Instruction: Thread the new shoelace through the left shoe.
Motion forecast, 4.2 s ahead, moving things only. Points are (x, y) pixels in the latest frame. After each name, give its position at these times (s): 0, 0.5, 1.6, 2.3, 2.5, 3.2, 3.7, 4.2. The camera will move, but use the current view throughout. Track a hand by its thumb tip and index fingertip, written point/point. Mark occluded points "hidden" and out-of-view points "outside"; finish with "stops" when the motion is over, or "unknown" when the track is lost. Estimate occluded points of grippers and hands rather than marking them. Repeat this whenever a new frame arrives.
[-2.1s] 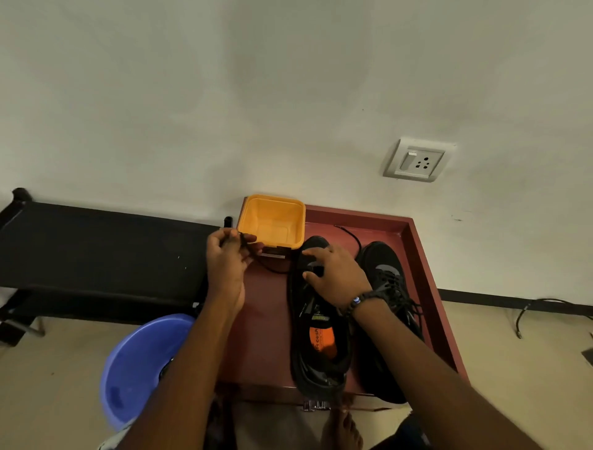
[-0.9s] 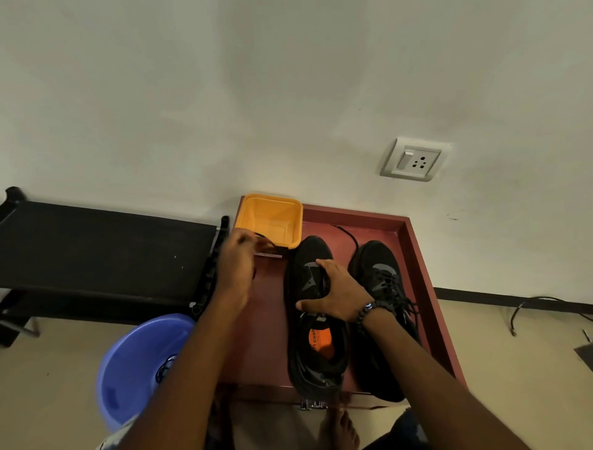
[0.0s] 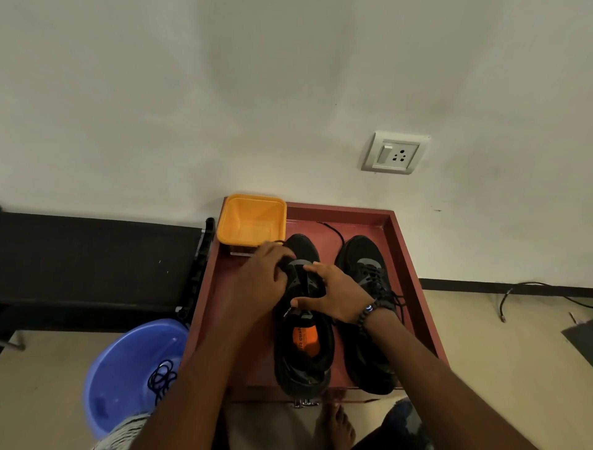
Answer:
black sneaker with orange insole: (303, 315) (303, 318) (296, 319) (298, 319) (298, 320) (292, 319) (296, 322) (301, 328)
black shoelace: (280, 243) (240, 278) (239, 262) (226, 284) (219, 288) (208, 272) (227, 275) (247, 311)
left hand: (280, 269)/(292, 249) (293, 271)/(291, 259) (215, 253)/(212, 258) (279, 272)/(278, 269) (277, 262)/(274, 272) (260, 271)/(261, 248) (278, 272)/(281, 277) (252, 258)/(259, 265)
right hand: (292, 302)/(304, 264) (294, 303)/(305, 263) (281, 311)/(302, 263) (290, 304)/(309, 272) (291, 306)/(312, 273) (290, 306)/(309, 286) (285, 308)/(302, 274) (281, 305)/(287, 268)

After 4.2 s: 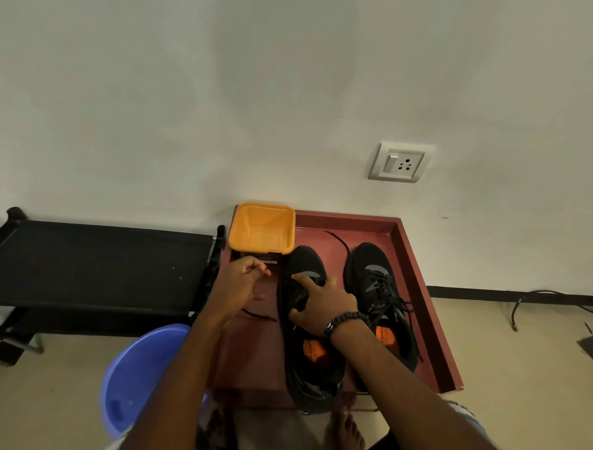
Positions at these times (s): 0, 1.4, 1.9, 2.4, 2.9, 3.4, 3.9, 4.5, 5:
black sneaker with orange insole: (309, 332) (308, 334) (309, 332) (296, 332) stops
black shoelace: (258, 315) (228, 276) (228, 275) (232, 280) (230, 294) (230, 294) (220, 287) (229, 292) (260, 287)
left hand: (262, 264)/(269, 271) (284, 288)/(283, 266) (270, 273)/(273, 277) (291, 285)/(276, 280) (292, 323)/(281, 295) (298, 307)/(279, 302) (272, 279)/(272, 296) (298, 305)/(282, 296) (260, 292)/(257, 293)
right hand: (291, 310)/(296, 273) (291, 312)/(299, 272) (291, 312)/(322, 268) (301, 326)/(312, 290) (314, 323)/(314, 291) (309, 325)/(318, 290) (315, 324)/(319, 287) (353, 327)/(318, 310) (320, 295)/(311, 271)

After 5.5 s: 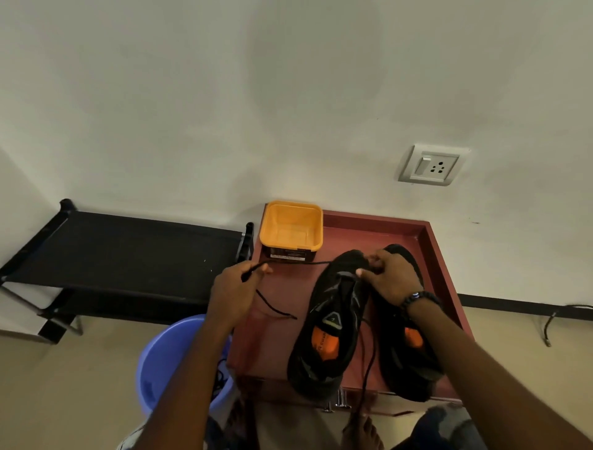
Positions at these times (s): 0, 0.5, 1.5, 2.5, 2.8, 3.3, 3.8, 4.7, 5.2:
black shoelace: (296, 263) (313, 236) (319, 252) (317, 259) (326, 257) (326, 256) (324, 257) (294, 260) (284, 265)
left hand: (264, 264)/(271, 268) (251, 259)/(258, 270) (237, 229)/(254, 220) (341, 293)/(347, 283) (348, 284)/(352, 282) (344, 291)/(344, 285) (339, 290)/(341, 284) (327, 285)/(330, 283) (321, 290)/(323, 296)
right hand: (359, 272)/(366, 262) (369, 227)/(366, 225) (379, 263)/(384, 279) (366, 288)/(368, 285) (369, 286)/(367, 288) (360, 287)/(358, 290) (346, 286)/(356, 293) (341, 290)/(353, 277) (321, 292)/(315, 284)

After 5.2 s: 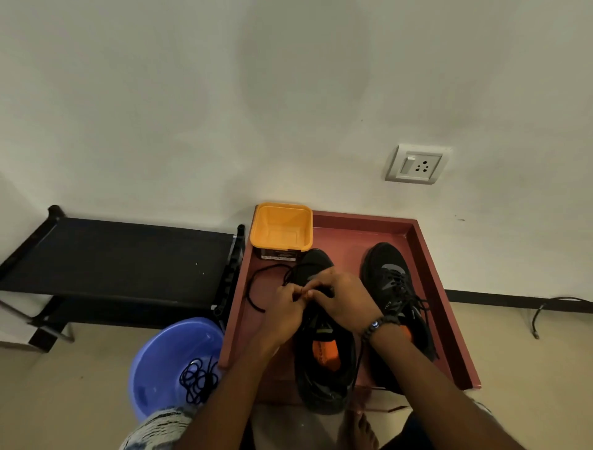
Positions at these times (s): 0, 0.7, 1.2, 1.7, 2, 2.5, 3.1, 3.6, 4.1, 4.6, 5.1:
black sneaker with orange insole: (322, 330) (324, 332) (327, 335) (327, 337) (327, 337) (328, 336) (335, 342) (328, 336) stops
black shoelace: (273, 266) (282, 265) (289, 264) (289, 274) (297, 273) (368, 300) (410, 332) (448, 369) (459, 371) (510, 420) (394, 370)
left hand: (310, 289)/(313, 296) (320, 298)/(299, 289) (329, 295)/(317, 294) (322, 298)/(317, 294) (327, 298)/(317, 290) (330, 300)/(319, 290) (336, 302)/(325, 294) (321, 303)/(302, 293) (329, 304)/(308, 291) (326, 315)/(311, 296) (329, 309)/(318, 298)
right hand: (310, 291)/(304, 284) (316, 273)/(311, 271) (324, 277)/(321, 280) (300, 260)/(297, 261) (344, 266)/(340, 266) (380, 257)/(366, 254) (407, 263)/(396, 260) (451, 287)/(426, 280) (496, 253)/(475, 246) (552, 274)/(535, 266) (381, 289)/(376, 288)

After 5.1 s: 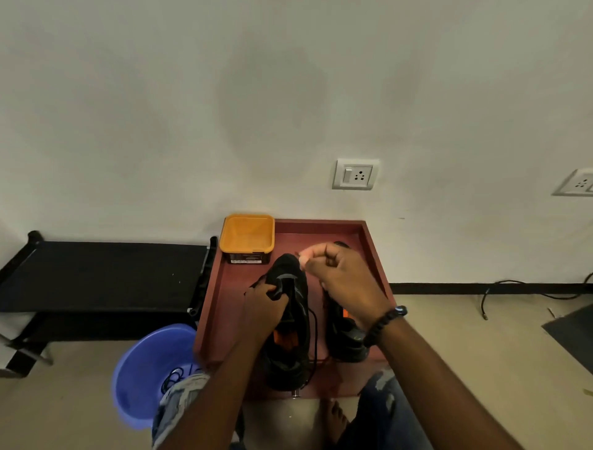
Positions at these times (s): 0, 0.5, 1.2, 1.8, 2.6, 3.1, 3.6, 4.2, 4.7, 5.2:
black shoelace: (313, 315) (281, 283) (274, 285) (280, 288) (261, 273) (258, 277) (240, 282) (231, 295) (223, 294) (250, 287)
left hand: (286, 295)/(278, 289) (279, 288)/(275, 284) (268, 285)/(274, 283) (275, 284)/(277, 284) (273, 289)/(271, 292) (259, 290)/(258, 272) (203, 283)/(203, 279) (270, 286)/(269, 287) (254, 286)/(254, 279) (236, 286)/(240, 287)
right hand: (302, 260)/(300, 260) (285, 283)/(284, 286) (281, 283)/(281, 285) (284, 288)/(283, 285) (285, 295)/(283, 283) (281, 290)/(280, 289) (293, 286)/(285, 285) (290, 289)/(292, 279) (286, 288)/(288, 270) (286, 289)/(291, 272)

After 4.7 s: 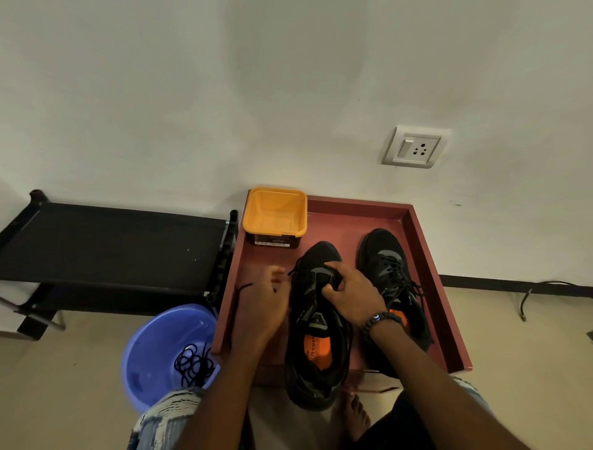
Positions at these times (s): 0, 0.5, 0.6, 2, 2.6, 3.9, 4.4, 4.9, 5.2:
black shoelace: (248, 286) (279, 279) (284, 283) (281, 272) (292, 273) (305, 263) (334, 242) (333, 254) (338, 257)
left hand: (285, 279)/(285, 270) (263, 276)/(268, 279) (274, 279)/(276, 277) (269, 274)/(273, 271) (302, 269)/(307, 264) (328, 272)/(340, 275) (313, 266)/(319, 283) (323, 274)/(332, 286) (323, 274)/(331, 287)
right hand: (323, 285)/(325, 261) (323, 285)/(328, 264) (323, 285)/(328, 264) (323, 287)/(330, 274) (303, 272)/(296, 258) (318, 257)/(310, 266) (319, 256)/(317, 277) (330, 264)/(323, 273) (345, 262)/(339, 271)

